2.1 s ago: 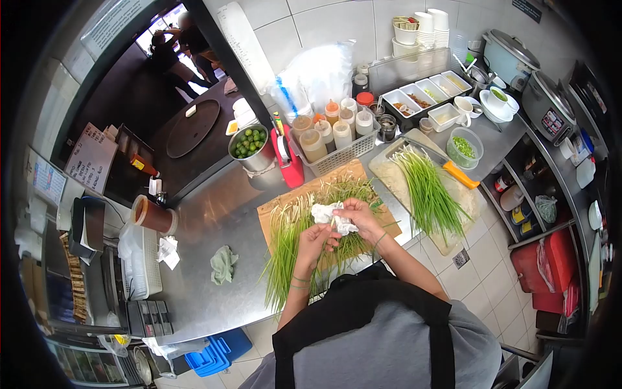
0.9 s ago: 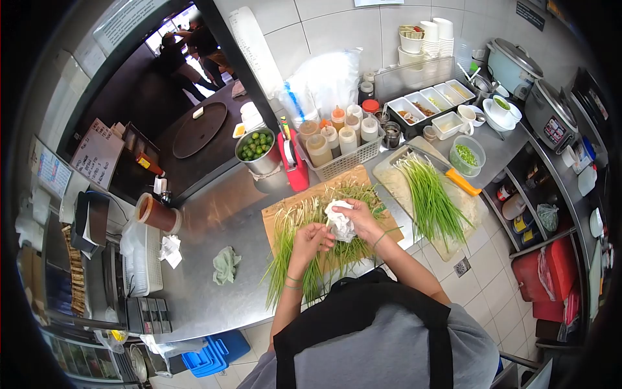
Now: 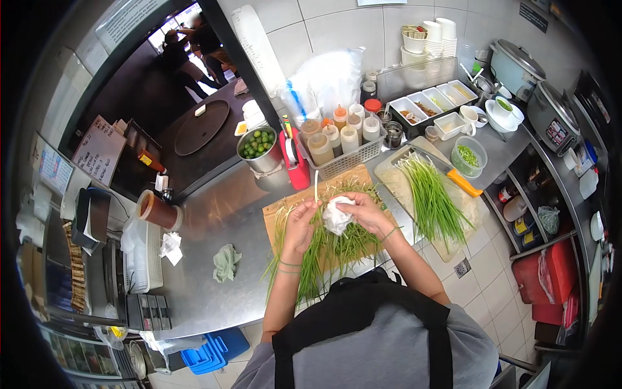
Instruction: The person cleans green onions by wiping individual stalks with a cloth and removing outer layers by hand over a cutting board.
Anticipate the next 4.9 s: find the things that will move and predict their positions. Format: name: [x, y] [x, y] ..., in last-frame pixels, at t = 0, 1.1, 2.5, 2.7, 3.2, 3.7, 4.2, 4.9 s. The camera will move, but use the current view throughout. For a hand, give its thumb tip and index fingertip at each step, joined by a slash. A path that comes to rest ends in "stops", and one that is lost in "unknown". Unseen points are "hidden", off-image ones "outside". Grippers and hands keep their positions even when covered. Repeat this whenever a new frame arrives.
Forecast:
crumpled white cloth: [337, 216] [335, 228] [354, 209] [361, 204] [359, 208] [357, 213] [343, 220] [338, 224]
green onion stalk: [317, 212] [273, 204] hidden hidden hidden hidden hidden hidden
green onion stalk: hidden hidden hidden hidden hidden [271, 246] [321, 232] [318, 224]
left hand: [313, 206]/[318, 203] [232, 191]/[234, 183] [398, 186]/[387, 165] [357, 211]/[349, 197] [276, 234]/[271, 232] [269, 234]/[267, 235] [328, 230]/[325, 228] [324, 217]/[322, 213]
right hand: [337, 206]/[332, 202] [331, 220]/[330, 219] [358, 207]/[356, 203] [357, 198]/[358, 197] [357, 199]/[365, 200] [350, 205]/[356, 204] [338, 207]/[337, 206] [329, 218]/[329, 219]

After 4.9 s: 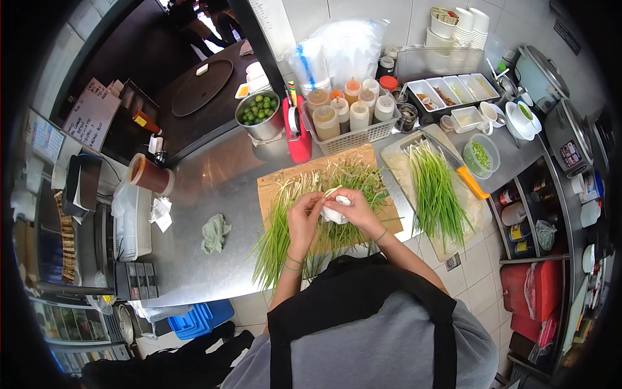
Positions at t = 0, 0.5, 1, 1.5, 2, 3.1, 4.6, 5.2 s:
crumpled white cloth: [336, 211] [336, 215] [338, 214] [346, 212] [350, 197] [337, 211] [349, 214] [350, 205]
green onion stalk: [315, 208] [316, 210] [317, 212] [319, 212] [311, 215] [324, 211] [304, 189] [347, 191]
left hand: [322, 201]/[321, 196] [322, 205]/[321, 200] [326, 214]/[328, 212] [322, 212]/[321, 208] [313, 212]/[314, 211] [324, 214]/[320, 205] [259, 185]/[255, 175] [321, 159]/[327, 149]
right hand: [327, 203]/[328, 204] [328, 207]/[331, 208] [330, 204]/[329, 205] [336, 204]/[335, 203] [348, 191]/[349, 189] [333, 216]/[330, 213] [348, 196]/[345, 200] [334, 200]/[334, 195]

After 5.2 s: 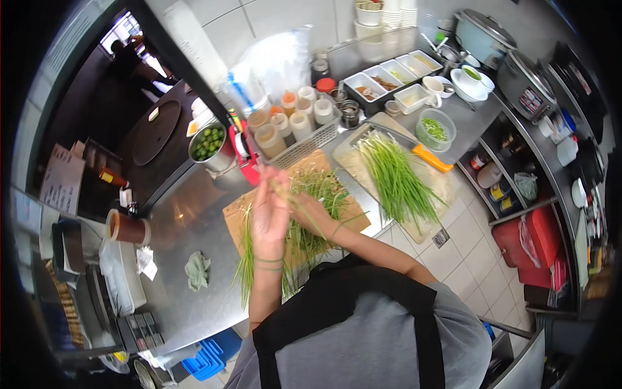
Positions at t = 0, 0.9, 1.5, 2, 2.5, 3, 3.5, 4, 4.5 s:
crumpled white cloth: [305, 214] [306, 203] [304, 197] [300, 202] [285, 220] [296, 204] [295, 212] [297, 206] [308, 203]
green onion stalk: hidden hidden hidden [241, 231] [266, 223] [271, 241] [269, 232] [286, 222] [288, 218]
left hand: [261, 179]/[265, 168] [355, 171]/[333, 144] [243, 230]/[240, 231] [239, 227]/[239, 226] [270, 219]/[271, 217] [269, 242]/[269, 242] [267, 228]/[271, 224] [282, 218]/[287, 217] [286, 218]/[288, 215]
right hand: [291, 212]/[291, 208] [309, 200]/[302, 189] [302, 189]/[301, 185] [299, 196]/[297, 192] [275, 213]/[278, 212] [289, 191]/[290, 190] [290, 209]/[285, 197] [290, 198]/[290, 195] [298, 196]/[298, 193]

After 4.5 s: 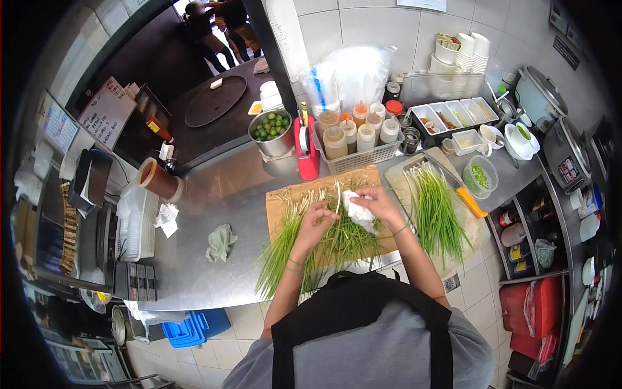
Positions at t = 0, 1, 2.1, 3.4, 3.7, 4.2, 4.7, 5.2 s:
crumpled white cloth: [359, 210] [343, 216] [338, 216] [330, 222] [343, 230] [352, 236] [334, 207] [339, 219]
green onion stalk: [335, 219] [334, 197] [325, 200] [302, 201] [278, 195] [252, 198] [316, 196] [298, 192]
left hand: [333, 218]/[336, 216] [331, 196]/[333, 194] [322, 194]/[321, 193] [289, 183]/[287, 184] [249, 181]/[248, 182] [203, 182]/[204, 183] [313, 181]/[310, 183] [275, 171]/[275, 174]
right hand: [352, 200]/[351, 199] [337, 202]/[334, 200] [330, 206]/[337, 206] [321, 218]/[327, 213] [334, 227]/[340, 224] [343, 230]/[348, 225] [323, 201]/[324, 193] [329, 219]/[330, 202]

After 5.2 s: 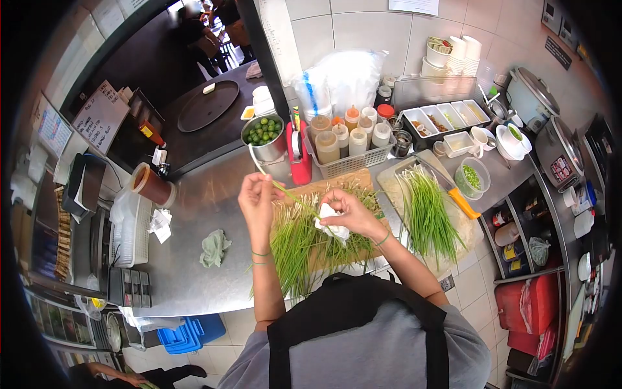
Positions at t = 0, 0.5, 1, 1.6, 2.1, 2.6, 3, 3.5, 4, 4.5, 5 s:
crumpled white cloth: [332, 223] [341, 217] [347, 231] [346, 217] [341, 208] [341, 203] [355, 198] [357, 192] [328, 202] [339, 213] [331, 208]
green onion stalk: [292, 196] [288, 197] [388, 204] [429, 209] hidden hidden hidden hidden hidden hidden hidden
green onion stalk: hidden hidden hidden hidden hidden hidden hidden [272, 215] [316, 204] [327, 209] [324, 208]
left hand: [268, 176]/[269, 178] [246, 186]/[247, 188] [380, 185]/[377, 182] [429, 199]/[415, 182] [333, 215]/[325, 202] [333, 208]/[332, 207] [292, 215]/[291, 213] [272, 196]/[273, 196] [316, 183]/[316, 180] [324, 207]/[323, 198] [322, 207]/[322, 200]
right hand: [323, 223]/[323, 206] [336, 211]/[338, 198] [340, 203]/[347, 194] [341, 208]/[346, 198] [342, 204]/[341, 201] [343, 201]/[346, 197] [356, 194]/[360, 191] [361, 186]/[363, 181] [328, 194]/[328, 186] [336, 198]/[337, 194] [335, 198]/[337, 193]

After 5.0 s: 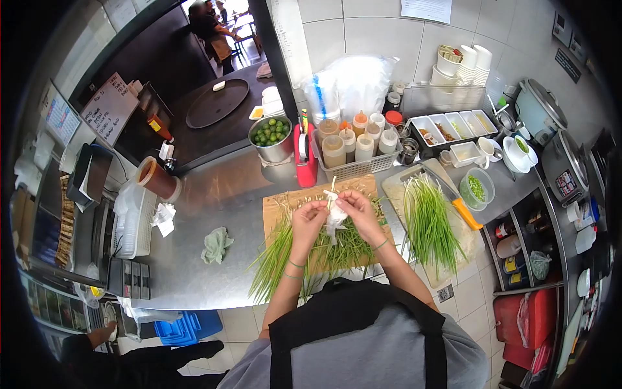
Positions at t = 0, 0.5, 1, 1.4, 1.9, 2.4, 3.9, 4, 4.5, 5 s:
crumpled white cloth: [334, 213] [340, 216] [337, 222] [342, 215] [339, 217] [342, 216] [338, 226] [338, 228] [340, 218] [352, 206]
green onion stalk: [328, 212] [332, 214] [328, 218] [329, 224] [326, 226] [327, 229] [320, 237] [322, 237] [319, 238] [316, 241]
left hand: [325, 211]/[326, 204] [333, 217]/[331, 215] [328, 219]/[325, 218] [329, 222]/[327, 220] [327, 223]/[326, 223] [330, 227]/[327, 227] [320, 226]/[324, 227] [321, 227]/[326, 229] [319, 227]/[326, 229] [316, 229]/[323, 231]
right hand: [338, 203]/[340, 198] [337, 208]/[339, 204] [333, 209]/[337, 213] [338, 202]/[339, 205] [342, 201]/[342, 207] [342, 203]/[344, 205] [335, 210]/[332, 213] [334, 211]/[331, 212] [342, 201]/[338, 202] [354, 191]/[354, 195]

